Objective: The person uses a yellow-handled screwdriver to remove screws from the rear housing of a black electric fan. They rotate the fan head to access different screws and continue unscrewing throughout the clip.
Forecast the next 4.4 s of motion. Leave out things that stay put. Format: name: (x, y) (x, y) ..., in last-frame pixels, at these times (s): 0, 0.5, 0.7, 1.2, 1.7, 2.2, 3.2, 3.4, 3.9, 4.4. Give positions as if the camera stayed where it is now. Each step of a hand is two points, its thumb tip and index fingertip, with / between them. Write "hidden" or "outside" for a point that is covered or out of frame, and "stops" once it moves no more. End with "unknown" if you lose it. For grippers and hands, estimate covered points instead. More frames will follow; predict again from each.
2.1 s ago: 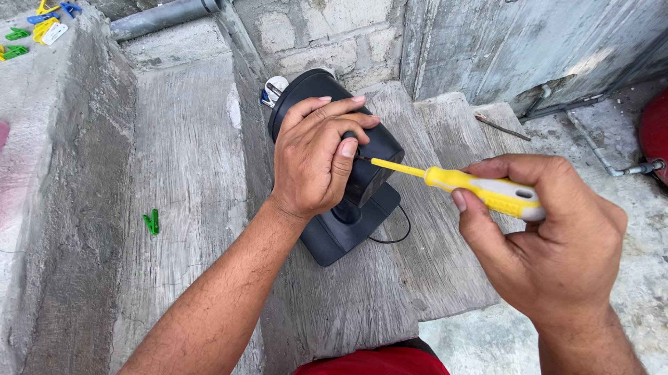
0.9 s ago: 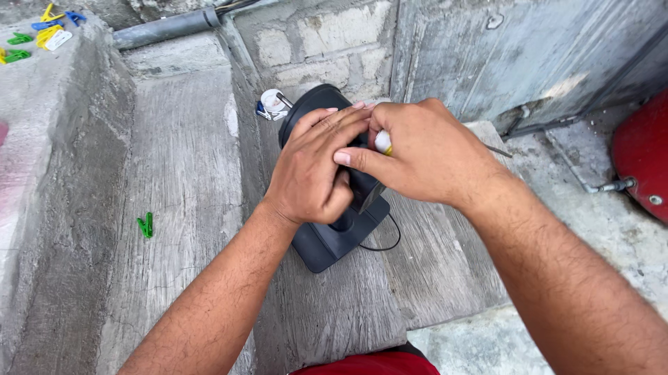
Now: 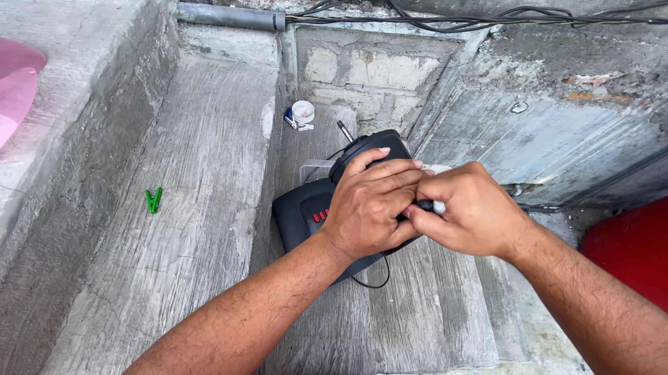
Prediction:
yellow-handled screwdriver: (438, 207) (445, 212) (450, 210) (446, 206) (445, 199) (445, 193) (445, 264) (439, 267) (437, 281) (485, 220)
black electric fan: (355, 196) (344, 194) (341, 193) (341, 192) (340, 193) (342, 189) (369, 186) (371, 177) (359, 184) (357, 186)
left hand: (424, 210)/(425, 189) (423, 213)/(424, 187) (424, 212)/(425, 185) (408, 235)/(419, 189) (406, 230)/(417, 185) (406, 217)/(400, 193) (365, 185)/(335, 156) (371, 167)/(341, 136) (377, 220)/(377, 163) (374, 205)/(384, 184)
right hand: (415, 212)/(425, 209) (415, 215)/(428, 212) (417, 212)/(432, 210) (416, 209)/(428, 208) (414, 209)/(442, 222) (404, 201)/(430, 219) (410, 196)/(399, 213) (403, 197)/(392, 213) (384, 214)/(387, 223) (547, 178)/(523, 174)

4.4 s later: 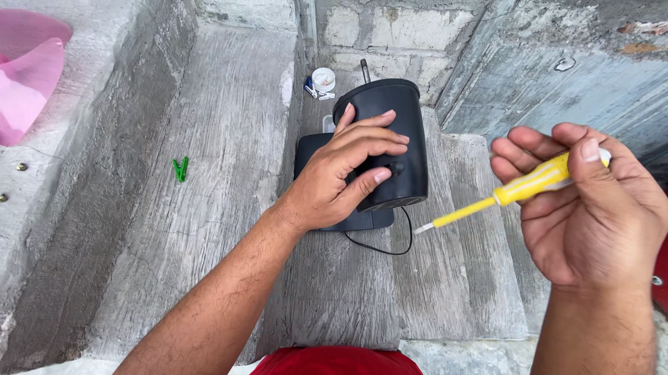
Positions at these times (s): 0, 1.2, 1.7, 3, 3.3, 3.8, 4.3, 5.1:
yellow-handled screwdriver: (514, 192) (438, 243) (438, 240) (431, 241) (429, 242) (432, 244) (434, 242) (439, 179)
black electric fan: (374, 156) (368, 160) (365, 155) stops
left hand: (391, 176)/(403, 154) (376, 165)/(328, 133) (368, 158)/(329, 133) (374, 155)/(329, 134) (361, 152)/(327, 133) (378, 159)/(328, 135) (374, 155)/(327, 136) (360, 153)/(320, 136)
right hand: (591, 144)/(563, 139) (406, 179)/(410, 175) (404, 173)/(412, 172) (397, 165)/(407, 178) (394, 168)/(403, 180) (395, 174)/(401, 187) (392, 164)/(401, 179) (399, 159)/(420, 140)

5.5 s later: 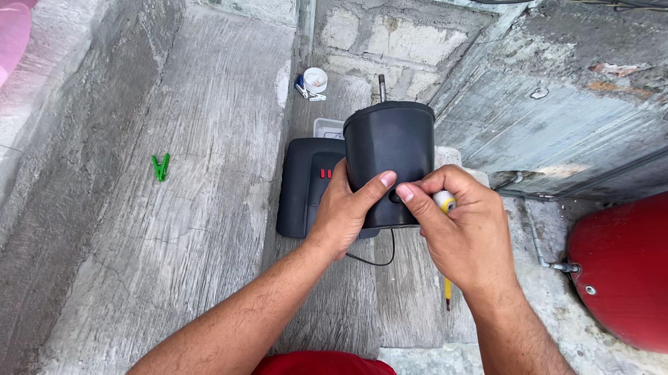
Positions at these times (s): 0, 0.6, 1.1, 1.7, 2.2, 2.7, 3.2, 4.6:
yellow-handled screwdriver: (446, 206) (472, 209) (439, 271) (491, 221) (481, 196) (491, 224) (451, 263) (475, 205)
black electric fan: (374, 172) (371, 178) (374, 176) (406, 171) (393, 192) (403, 183) (407, 182) (417, 173)
left hand: (390, 176)/(363, 158) (391, 184)/(361, 156) (336, 139)/(368, 115) (403, 200)/(380, 135) (430, 224)/(360, 161) (403, 225)/(350, 120) (405, 210)/(360, 95) (423, 204)/(422, 98)
right hand: (404, 191)/(418, 201) (442, 179)/(446, 173) (413, 206)/(405, 201) (531, 138)/(493, 143) (491, 120)/(477, 131) (511, 162)/(503, 166) (464, 236)/(472, 205) (533, 200)/(514, 198)

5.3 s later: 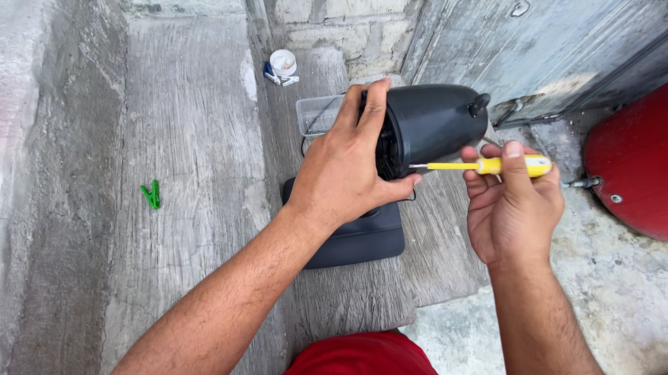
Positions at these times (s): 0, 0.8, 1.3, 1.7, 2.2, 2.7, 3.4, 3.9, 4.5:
yellow-handled screwdriver: (483, 166) (500, 204) (510, 210) (445, 197) (438, 199) (436, 194) (434, 195) (434, 191) (431, 182)
black electric fan: (402, 154) (393, 152) (393, 161) (383, 161) (375, 158) stops
left hand: (414, 183)/(380, 74) (414, 188)/(377, 80) (407, 196)/(381, 82) (390, 175)/(377, 79) (394, 172)/(376, 80) (395, 170)/(375, 83) (386, 176)/(371, 80) (393, 173)/(374, 80) (397, 167)/(370, 79)
right hand: (517, 152)/(518, 152) (533, 208)/(558, 205) (521, 176)/(534, 157) (413, 181)/(422, 179) (407, 178)/(411, 186) (408, 175)/(412, 182) (403, 178)/(407, 183) (404, 177)/(408, 181) (409, 168)/(422, 174)

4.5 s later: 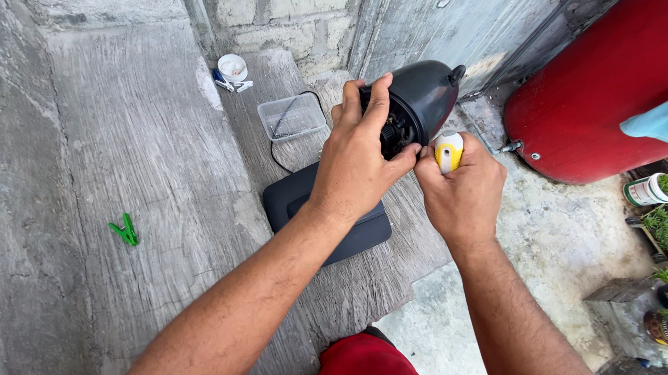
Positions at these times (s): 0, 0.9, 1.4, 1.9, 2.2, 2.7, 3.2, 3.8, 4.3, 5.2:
yellow-handled screwdriver: (448, 157) (502, 225) (495, 219) (496, 215) (498, 216) (488, 227) (474, 231) (515, 193) (532, 141) outside
black electric fan: (391, 141) (393, 152) (388, 150) (390, 146) (395, 146) (398, 149) (399, 152) (404, 146) (392, 145) (373, 133)
left hand: (416, 149)/(387, 70) (416, 149)/(424, 102) (415, 146)/(427, 131) (416, 147)/(429, 127) (418, 145)/(428, 129) (418, 144)/(432, 128) (416, 148)/(432, 130) (427, 152)/(432, 129) (376, 93)/(392, 71) (371, 99)/(372, 77)
right hand: (426, 148)/(437, 152) (498, 217)/(529, 224) (492, 214)/(518, 218) (495, 212)/(521, 220) (499, 211)/(521, 217) (472, 218)/(499, 216) (451, 220)/(477, 221) (514, 196)/(528, 192) (563, 115)/(538, 124) outside

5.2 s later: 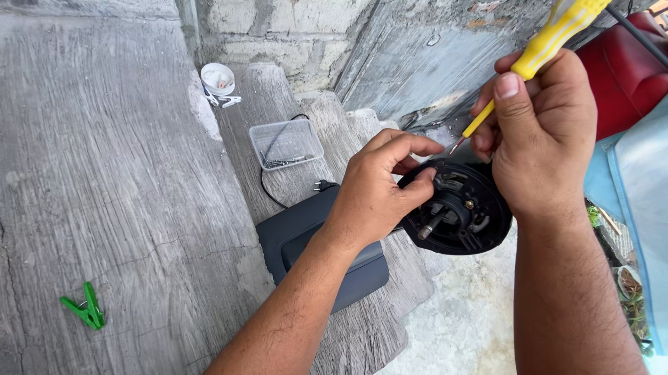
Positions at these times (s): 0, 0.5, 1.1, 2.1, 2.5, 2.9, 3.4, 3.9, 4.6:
yellow-handled screwdriver: (527, 65) (504, 76) (500, 74) (486, 73) (502, 75) (489, 82) (483, 89) (493, 92) (477, 92)
right hand: (510, 75)/(509, 70) (483, 86)/(492, 81) (474, 87)/(482, 85) (461, 92)/(462, 80) (478, 88)/(475, 78) (459, 92)/(469, 83) (455, 96)/(464, 90) (461, 98)/(473, 87) (448, 108)/(454, 98)

